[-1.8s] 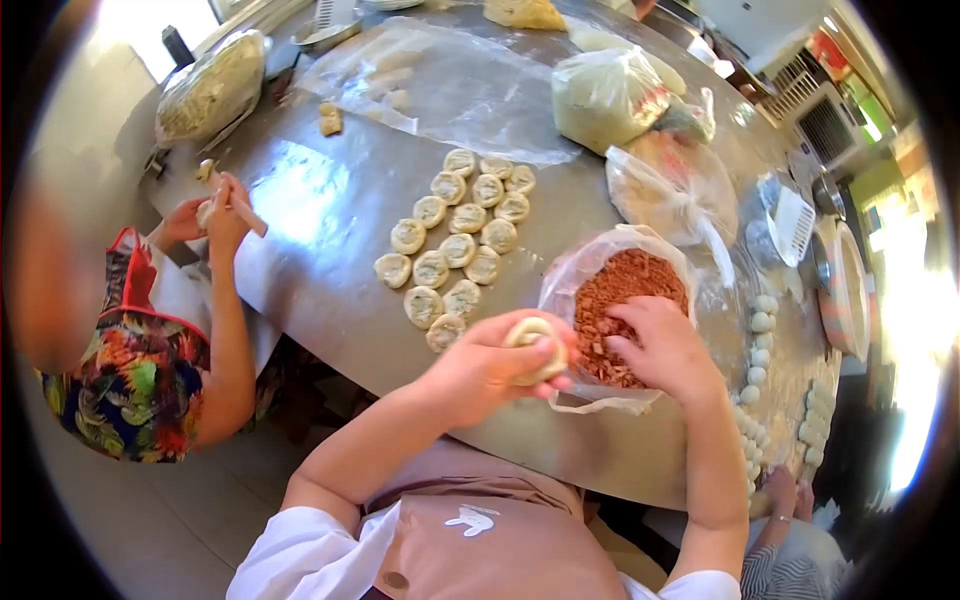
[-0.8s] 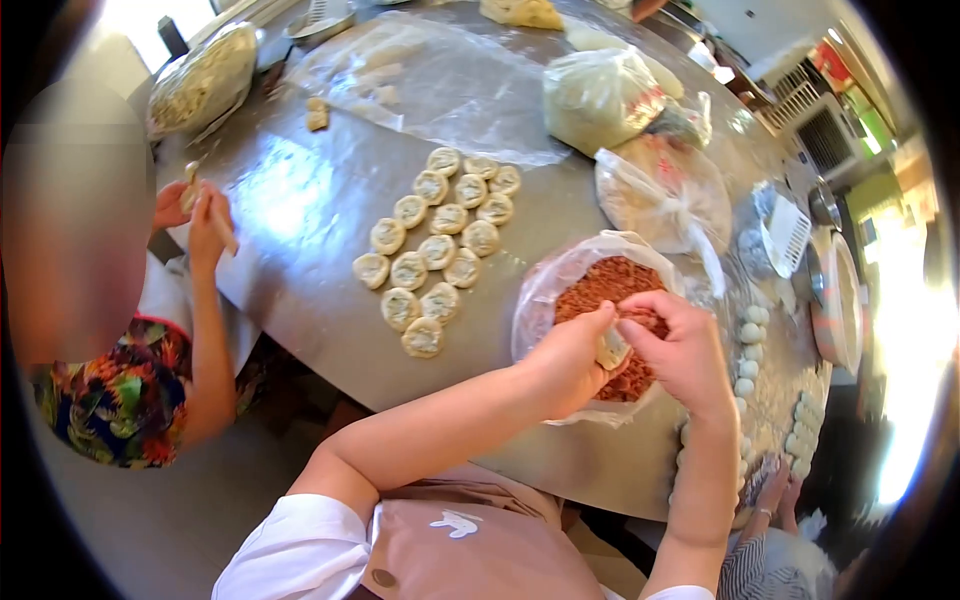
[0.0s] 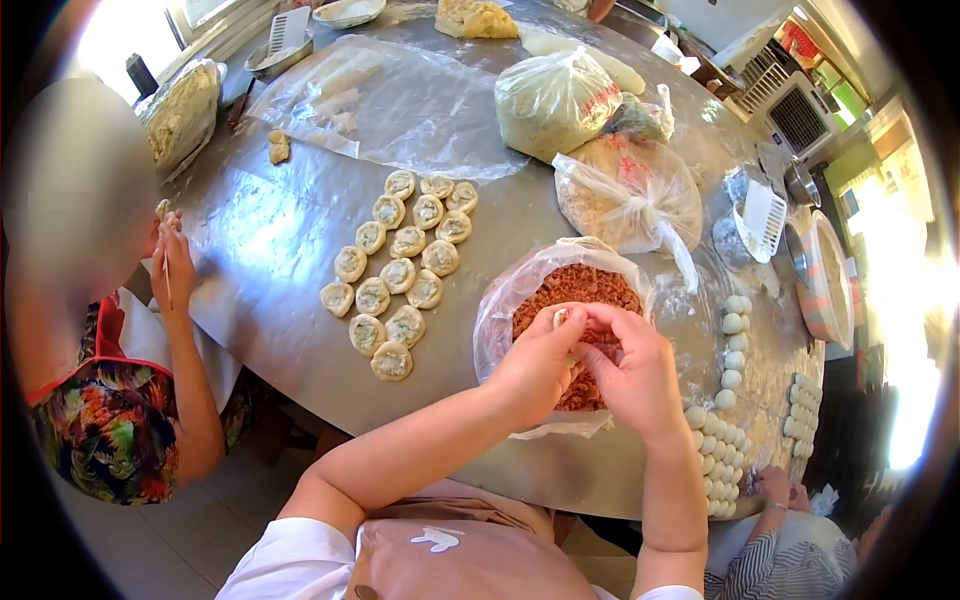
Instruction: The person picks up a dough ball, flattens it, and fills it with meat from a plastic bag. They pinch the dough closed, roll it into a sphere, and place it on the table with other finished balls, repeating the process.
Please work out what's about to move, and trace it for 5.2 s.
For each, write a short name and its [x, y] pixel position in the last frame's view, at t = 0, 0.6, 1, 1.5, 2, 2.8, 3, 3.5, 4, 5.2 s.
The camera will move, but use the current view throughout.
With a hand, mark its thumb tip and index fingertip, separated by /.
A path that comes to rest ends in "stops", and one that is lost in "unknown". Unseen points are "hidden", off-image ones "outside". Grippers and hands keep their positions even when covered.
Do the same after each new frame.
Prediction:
filled dough ball: [567, 330] [566, 330] [587, 356] [592, 370] [618, 343] [623, 333] [611, 350] [603, 361] [594, 372] [567, 378]
left hand: [573, 317]/[585, 311] [573, 328]/[580, 306] [591, 347]/[604, 329] [596, 342]/[616, 335] [594, 313]/[611, 298] [610, 348]/[622, 307] [606, 364]/[626, 333] [555, 324]/[555, 267] [609, 359]/[626, 336] [604, 381]/[621, 362]
right hand: [583, 344]/[589, 315] [602, 342]/[618, 301] [556, 385]/[601, 318] [620, 365]/[604, 334] [681, 326]/[645, 299] [681, 322]/[633, 290] [680, 343]/[630, 288] [616, 331]/[608, 335] [686, 369]/[644, 283] [628, 384]/[569, 342]

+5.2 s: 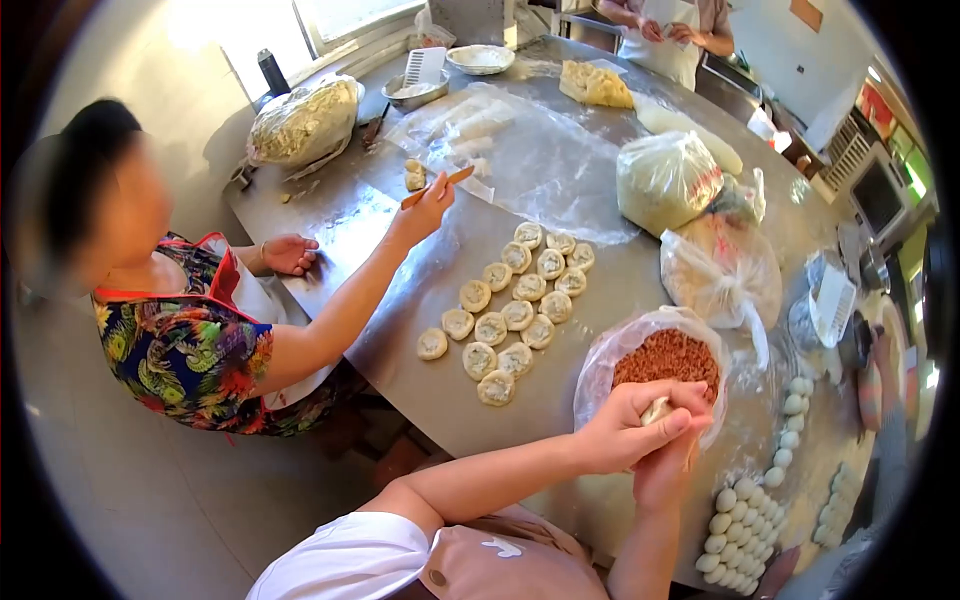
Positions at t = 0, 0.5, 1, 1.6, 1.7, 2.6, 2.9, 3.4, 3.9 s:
filled dough ball: [657, 414] [644, 406] [669, 429] [696, 432] [699, 432] [789, 420] stops
left hand: [689, 412]/[702, 402] [667, 380]/[673, 417] [670, 380]/[702, 396] [705, 404]/[719, 428] [711, 402]/[723, 413] [614, 342]/[622, 339] [580, 350]/[591, 349] [429, 344]/[411, 326] [458, 348]/[456, 336]
right hand: [706, 418]/[663, 385] [684, 430]/[649, 386] [696, 432]/[666, 399] [707, 430]/[698, 406] [709, 426]/[709, 410] [787, 421]/[800, 413] [781, 428]/[793, 419] [685, 412]/[698, 381] [646, 410]/[654, 391]

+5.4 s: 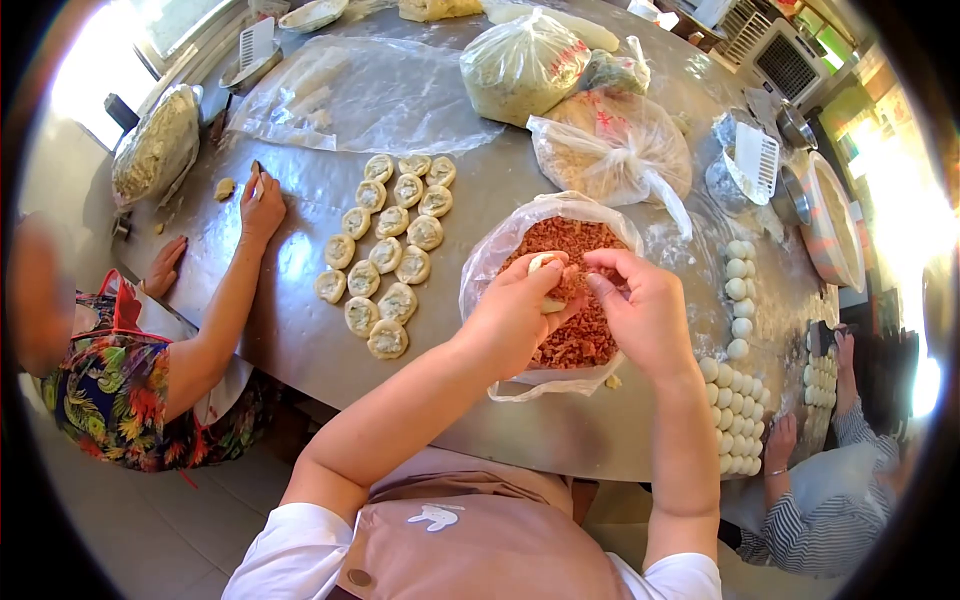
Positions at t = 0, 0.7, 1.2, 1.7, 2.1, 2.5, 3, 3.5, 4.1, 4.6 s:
filled dough ball: [547, 282] [561, 292] [584, 305] [586, 321] [606, 293] hidden hidden hidden [555, 330] [571, 327]
left hand: [556, 261]/[569, 254] [567, 274]/[582, 268] [583, 286]/[608, 281] [591, 302]/[607, 280] [595, 296]/[598, 253] [609, 320]/[622, 286] [580, 283]/[606, 238] [552, 241]/[576, 294] [533, 271]/[579, 294] [540, 296]/[594, 255]
right hand: [596, 283]/[593, 258] [577, 305]/[585, 284] [556, 346]/[600, 258] [618, 297]/[594, 277] [642, 279]/[614, 258] [645, 295]/[580, 255] [620, 273]/[596, 229] [682, 305]/[646, 220] [584, 332]/[553, 291] [592, 325]/[577, 295]

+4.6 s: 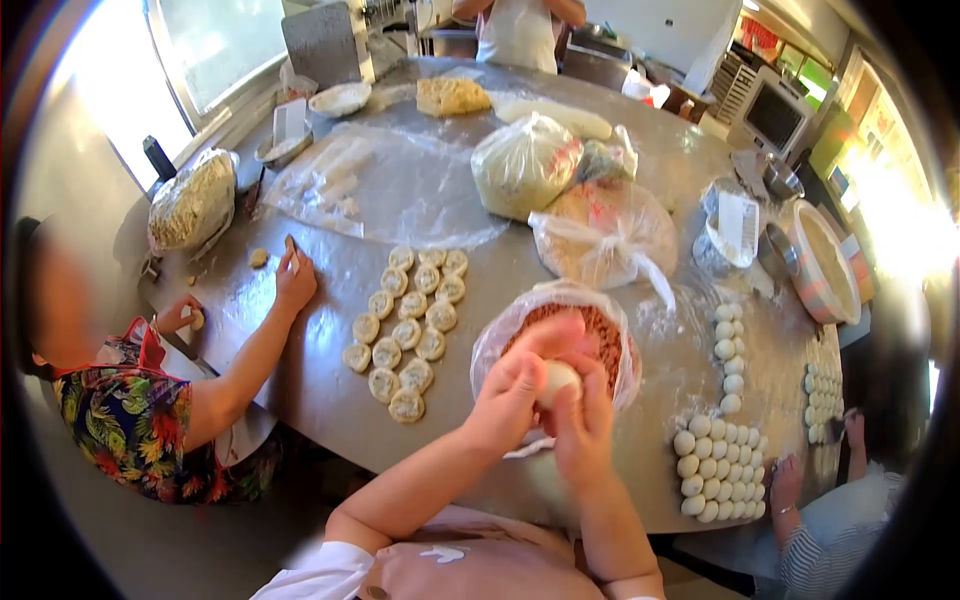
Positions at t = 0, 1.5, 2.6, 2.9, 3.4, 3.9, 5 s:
filled dough ball: [557, 384] [724, 363] stops
filled dough ball: [357, 357] [357, 357] [357, 357] [357, 357] [357, 357] [364, 358] [558, 360]
left hand: [527, 357]/[573, 328] [505, 344]/[512, 328] [366, 384]/[336, 368] [372, 381]/[353, 379] [351, 370]/[331, 366] [371, 362]/[354, 355] [549, 327]/[569, 327]
right hand: [570, 380]/[561, 360] [717, 370]/[731, 358] [518, 362]/[540, 324] [539, 386]/[547, 355] [557, 381]/[563, 356] [536, 398]/[540, 376] [567, 356]/[565, 328]

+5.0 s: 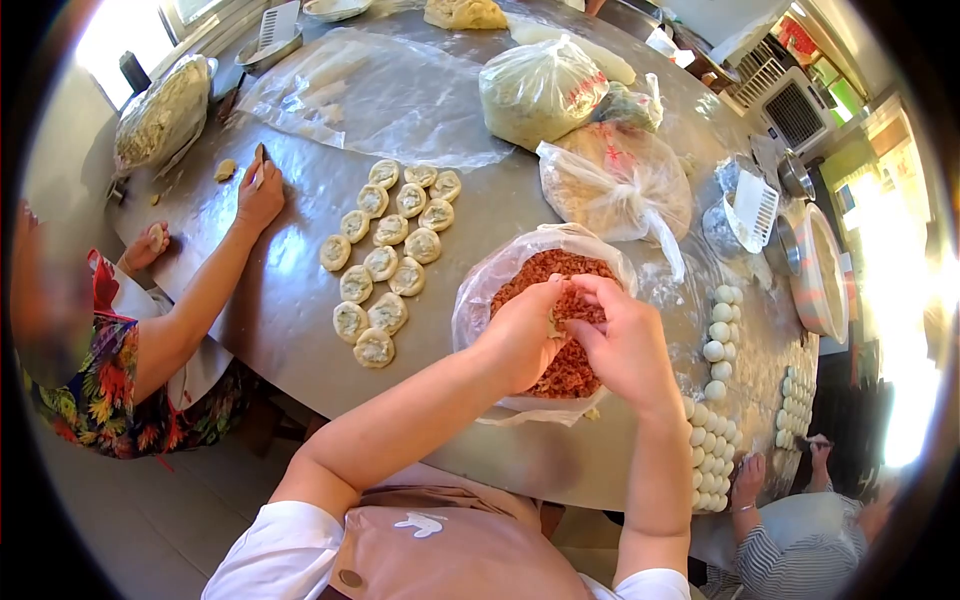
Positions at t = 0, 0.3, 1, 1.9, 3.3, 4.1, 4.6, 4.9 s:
filled dough ball: [558, 319] [552, 312] [554, 312] [563, 322] hidden [556, 320] [550, 338] [553, 338]
left hand: [555, 280]/[576, 282] [561, 292]/[569, 289] [553, 288]/[564, 285] [575, 325]/[586, 305] [564, 303]/[564, 249] [484, 257]/[566, 243] [547, 300]/[585, 279] [534, 287]/[582, 298]
right hand: [575, 322]/[577, 287] [571, 326]/[572, 291] [596, 312]/[610, 280] [572, 334]/[563, 295] [562, 322]/[581, 278] [562, 334]/[569, 305] [590, 339]/[550, 317] [565, 339]/[549, 312]

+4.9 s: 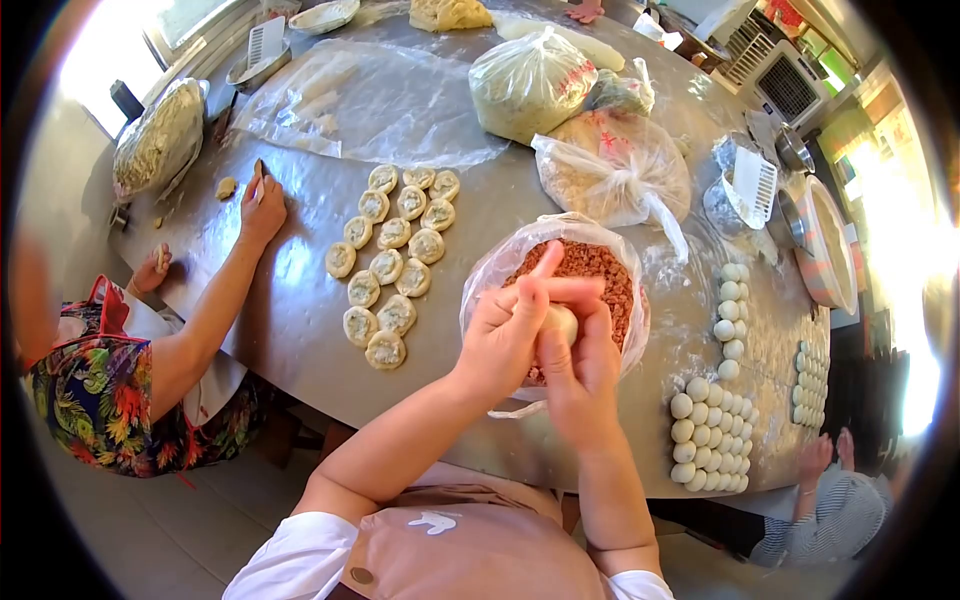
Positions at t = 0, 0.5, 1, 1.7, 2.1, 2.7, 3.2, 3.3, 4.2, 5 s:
filled dough ball: [558, 324] [550, 310] [563, 316] [583, 310] [639, 313] [727, 351] [724, 350] [722, 348] [707, 353] [707, 353]
filled dough ball: [360, 327] [360, 327] [360, 327] [360, 327] [360, 327] [360, 327] [360, 327] [360, 327] [360, 327] [412, 314]
left hand: [534, 275]/[583, 283] [552, 275]/[583, 271] [568, 280]/[602, 299] [579, 335]/[575, 282] [558, 325]/[568, 304] [524, 340]/[522, 306] [506, 341]/[494, 313] [497, 345]/[485, 317] [347, 327]/[318, 310] [402, 299]/[426, 276]
right hand: [568, 324]/[552, 299] [574, 317]/[567, 287] [613, 313]/[560, 295] [622, 301]/[570, 298] [673, 309]/[635, 299] [721, 354]/[741, 341] [725, 353]/[734, 349] [724, 353]/[731, 349] [519, 289]/[545, 255] [558, 328]/[560, 316]

